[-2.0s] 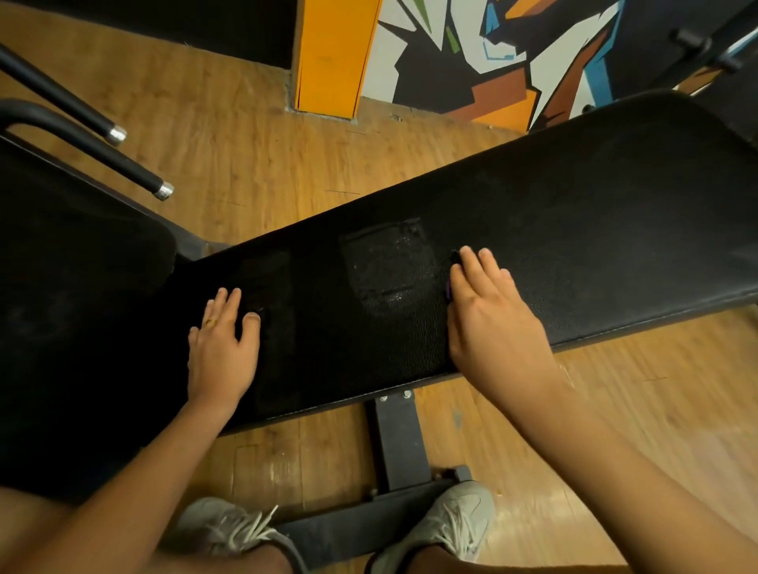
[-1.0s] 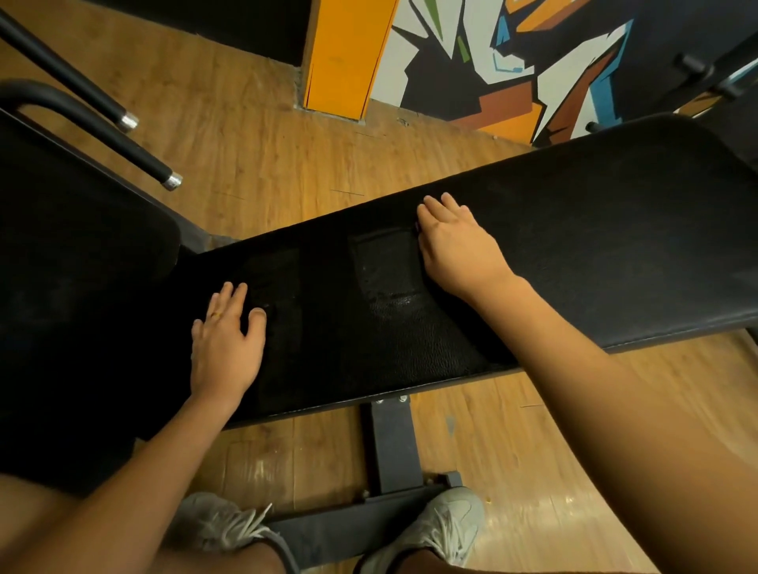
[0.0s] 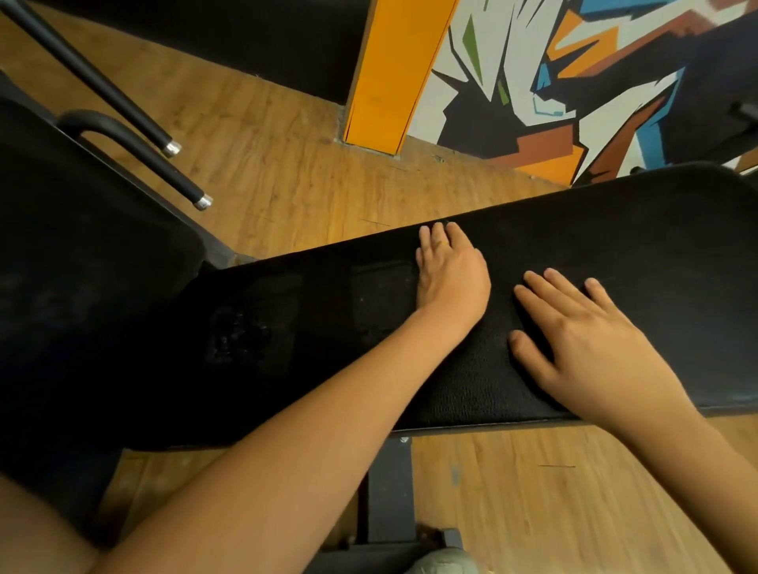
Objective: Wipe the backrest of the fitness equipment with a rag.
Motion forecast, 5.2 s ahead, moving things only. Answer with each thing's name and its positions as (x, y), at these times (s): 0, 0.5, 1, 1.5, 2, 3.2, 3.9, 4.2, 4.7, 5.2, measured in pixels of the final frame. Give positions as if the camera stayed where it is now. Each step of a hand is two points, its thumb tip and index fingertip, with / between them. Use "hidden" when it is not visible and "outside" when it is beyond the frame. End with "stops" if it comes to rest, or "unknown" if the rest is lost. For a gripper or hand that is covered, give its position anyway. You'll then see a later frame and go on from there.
dark grey rag with purple trim: (456, 291) (466, 295) (484, 235) (419, 242) (363, 265) (354, 276) (356, 283) (364, 313) (360, 305) (386, 323)
left hand: (471, 251)/(444, 220) (464, 311)/(466, 263) (467, 242)/(497, 217) (407, 254)/(433, 230) (351, 278)/(377, 251) (358, 286)/(363, 259) (355, 289)/(351, 263) (361, 323)/(355, 288) (359, 314)/(350, 284) (439, 402)/(455, 357)

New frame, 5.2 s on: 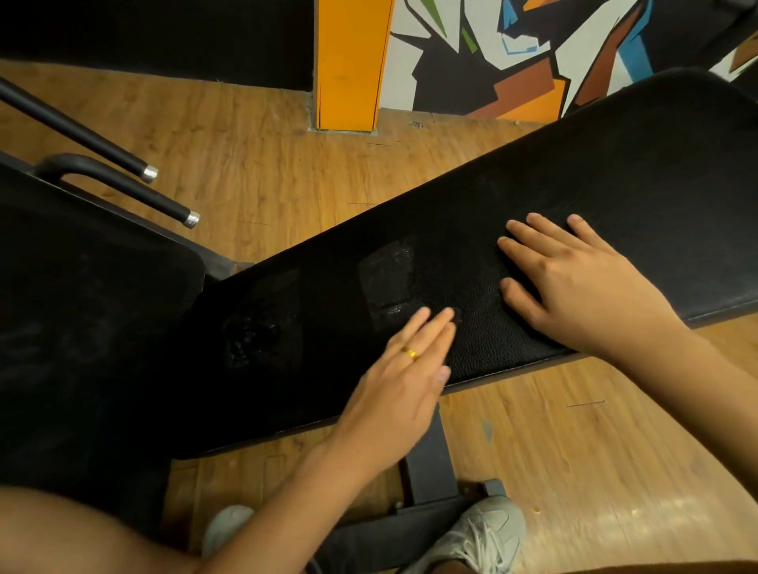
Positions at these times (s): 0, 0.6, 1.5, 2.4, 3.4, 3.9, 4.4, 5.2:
dark grey rag with purple trim: (383, 298) (421, 315) (353, 260) (358, 252) (371, 267) (389, 342) (457, 333) (417, 333)
left hand: (443, 362)/(452, 317) (427, 350)/(440, 309) (357, 276)/(351, 253) (365, 275)/(358, 251) (370, 276)/(365, 246) (388, 367)/(393, 323) (425, 354)/(451, 316) (397, 343)/(426, 306)

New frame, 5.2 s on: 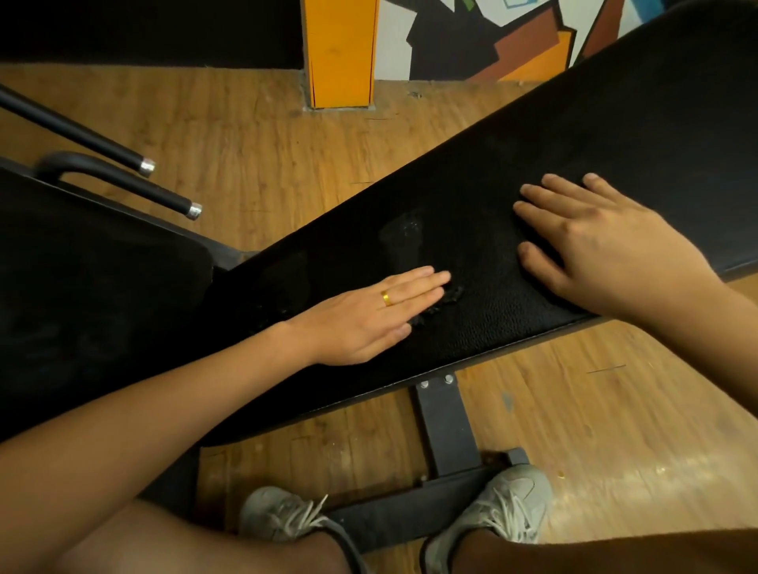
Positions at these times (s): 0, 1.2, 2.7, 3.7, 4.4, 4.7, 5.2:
left hand: (412, 319)/(438, 279) (377, 233)/(364, 212) (435, 287)/(409, 248) (371, 299)/(347, 263) stops
right hand: (524, 244)/(523, 202) (523, 245)/(522, 207) (522, 245)/(518, 207) (435, 329)/(440, 274) (428, 258)/(441, 216) (428, 235)/(420, 192) (436, 268)/(426, 228)

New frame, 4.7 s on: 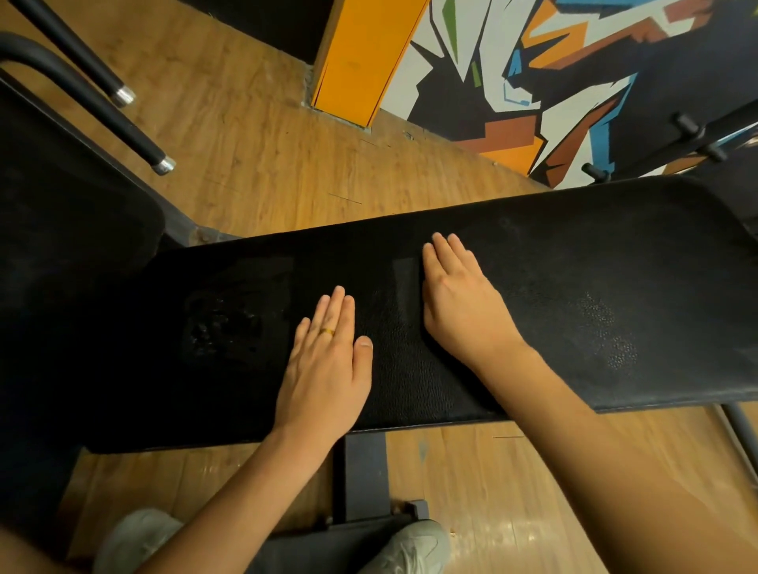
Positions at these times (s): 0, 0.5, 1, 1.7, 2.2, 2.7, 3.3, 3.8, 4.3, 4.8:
right hand: (432, 287)/(435, 243) (432, 321)/(431, 278) (424, 348)/(424, 310) (419, 358)/(413, 312) (408, 354)/(403, 308) (409, 350)/(404, 303) (453, 324)/(446, 277) (374, 324)/(377, 283) (375, 300)/(368, 264) (382, 368)/(374, 328)

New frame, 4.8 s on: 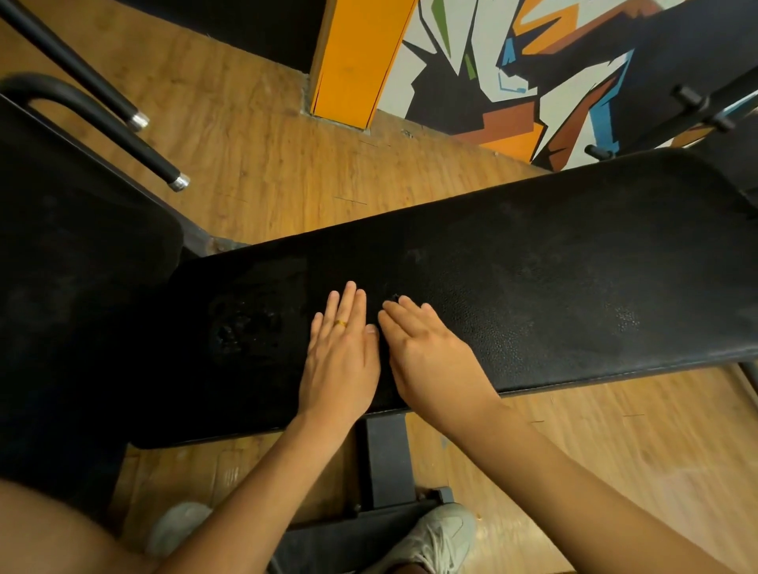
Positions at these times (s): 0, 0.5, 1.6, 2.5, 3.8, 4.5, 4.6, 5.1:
dark grey rag with purple trim: (394, 301) hidden hidden (629, 154) hidden hidden hidden (289, 342)
left hand: (368, 321)/(355, 282) (369, 323)/(358, 284) (365, 325)/(357, 288) (383, 327)/(361, 286) (375, 326)/(363, 290) (479, 321)/(462, 274) (437, 319)/(428, 275) (296, 340)/(275, 309)
right hand: (397, 354)/(386, 317) (490, 240)/(492, 224) (413, 277)/(400, 238) (592, 187)/(599, 175) (434, 339)/(437, 277) (561, 282)/(560, 243) (558, 282)/(558, 242) (369, 307)/(372, 263)

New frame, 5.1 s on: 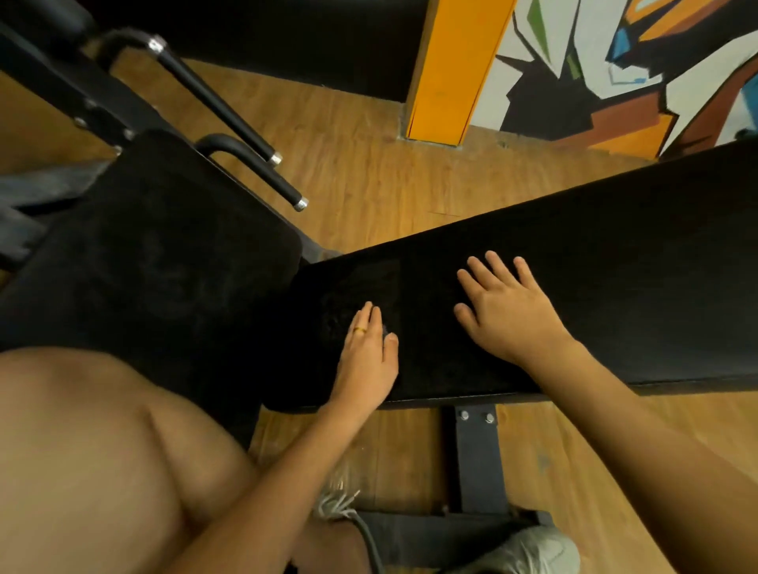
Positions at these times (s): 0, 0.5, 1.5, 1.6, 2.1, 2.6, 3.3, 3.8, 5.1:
left hand: (390, 329)/(373, 302) (335, 355)/(321, 335) (317, 315)/(317, 298) (315, 334)/(314, 314) (326, 293)/(320, 273) (321, 316)/(321, 293) (322, 356)/(324, 331) (409, 359)/(404, 327) (426, 355)/(414, 322)

